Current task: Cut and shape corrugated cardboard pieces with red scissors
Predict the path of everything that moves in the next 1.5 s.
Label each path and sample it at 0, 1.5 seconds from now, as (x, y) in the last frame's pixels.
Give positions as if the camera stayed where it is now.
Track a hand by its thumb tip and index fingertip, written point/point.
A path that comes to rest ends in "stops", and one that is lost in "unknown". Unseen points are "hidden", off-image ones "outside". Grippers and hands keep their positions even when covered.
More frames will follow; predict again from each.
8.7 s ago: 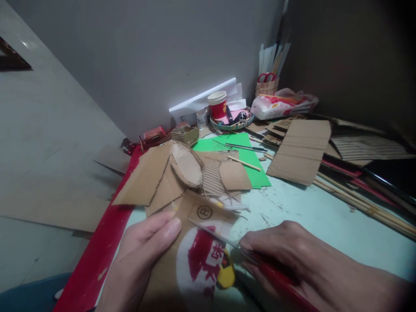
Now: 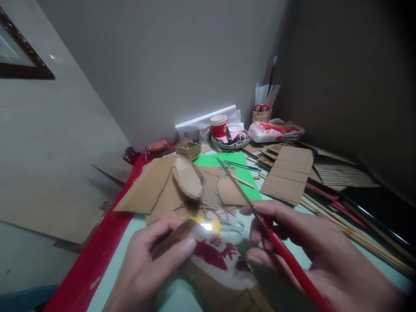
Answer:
printed cardboard piece with red and white logo: (211, 264) (190, 248)
left hand: (198, 228)/(197, 237) (178, 209)/(175, 207)

